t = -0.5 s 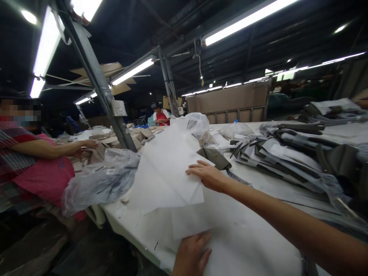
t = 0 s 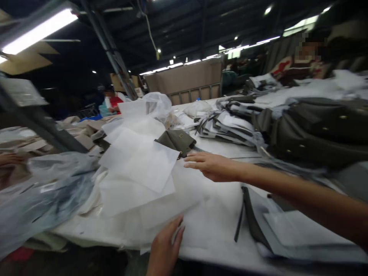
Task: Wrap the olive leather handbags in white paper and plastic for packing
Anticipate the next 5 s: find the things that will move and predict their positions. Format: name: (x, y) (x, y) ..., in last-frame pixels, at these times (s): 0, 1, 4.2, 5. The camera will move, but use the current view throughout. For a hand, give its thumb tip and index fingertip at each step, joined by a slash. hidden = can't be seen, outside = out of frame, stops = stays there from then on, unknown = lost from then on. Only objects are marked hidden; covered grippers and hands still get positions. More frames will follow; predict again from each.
olive handbag with white wrapping: (299, 226) (307, 232) outside hidden
coiled strap in plastic: hidden hidden outside (297, 195)
left hand: (183, 228)/(184, 216) (231, 203)/(220, 192) (250, 170)/(240, 155) (331, 172)/(302, 179)
right hand: (205, 168)/(185, 167) (362, 229)/(344, 210) outside (345, 199)/(345, 186)

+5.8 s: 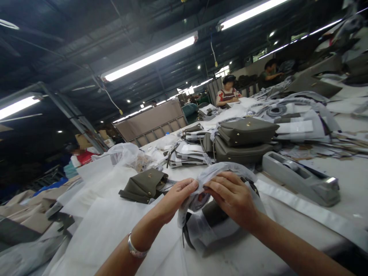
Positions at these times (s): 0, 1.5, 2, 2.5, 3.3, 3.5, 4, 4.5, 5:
olive handbag with white wrapping: (214, 221) hidden hidden (221, 195) (219, 195) stops
coiled strap in plastic: (198, 199) hidden hidden (194, 182) (201, 179) stops
brown and white paper strip: hidden hidden hidden (308, 154) (259, 199) (261, 200) (262, 193) (254, 195) (252, 192)
right hand: (208, 190)/(203, 185) (312, 168)/(318, 168) (322, 169)/(325, 168) (316, 162)/(315, 164) (269, 202)/(263, 198) (270, 201)/(265, 198) (266, 195)/(263, 194) (265, 198)/(258, 197) (259, 194)/(256, 195)

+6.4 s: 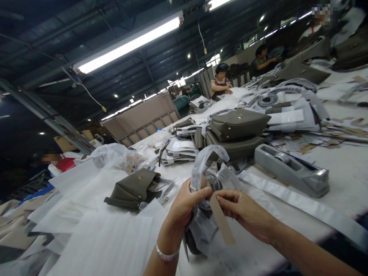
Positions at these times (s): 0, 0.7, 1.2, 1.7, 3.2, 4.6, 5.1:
olive handbag with white wrapping: (205, 219) (204, 214) (204, 219) (209, 222) (199, 229) (212, 225) (213, 205)
coiled strap in plastic: (208, 189) (191, 188) (194, 188) (200, 190) (197, 191) (205, 198) (194, 200)
brown and white paper strip: (217, 209) (207, 198) (202, 197) (211, 201) (202, 192) (203, 192) (197, 192)
left hand: (213, 189)/(212, 181) (194, 179)/(193, 191) (197, 184)/(197, 188) (199, 186)/(201, 171) (197, 191)/(196, 182) (199, 205)/(198, 184) (198, 193)/(190, 181)
right hand: (217, 198)/(207, 199) (216, 204)/(216, 210) (205, 195)/(206, 199) (206, 193)/(201, 200) (200, 195)/(200, 192) (206, 200)/(204, 195) (266, 168)/(261, 161)

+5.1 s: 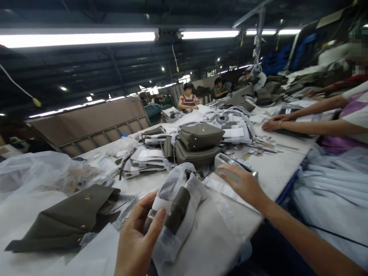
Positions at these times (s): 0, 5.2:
right hand: (221, 173)/(218, 167) (292, 193)/(274, 189)

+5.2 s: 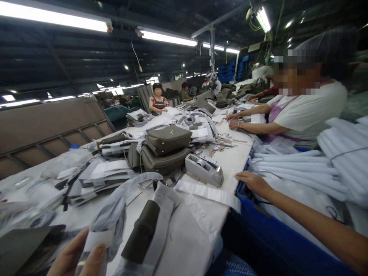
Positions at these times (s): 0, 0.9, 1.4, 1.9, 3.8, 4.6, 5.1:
olive handbag with white wrapping: hidden hidden hidden (143, 237) hidden hidden (151, 255)
coiled strap in plastic: hidden hidden hidden (106, 241) hidden hidden (132, 233)
brown and white paper strip: hidden hidden hidden (107, 232) hidden hidden (125, 234)
piece of clear tape: hidden (208, 159) (224, 173) (216, 176) hidden hidden hidden
right hand: (247, 179)/(235, 178) (208, 161)/(213, 166) (223, 171)/(224, 174) (220, 178)/(219, 176) unknown

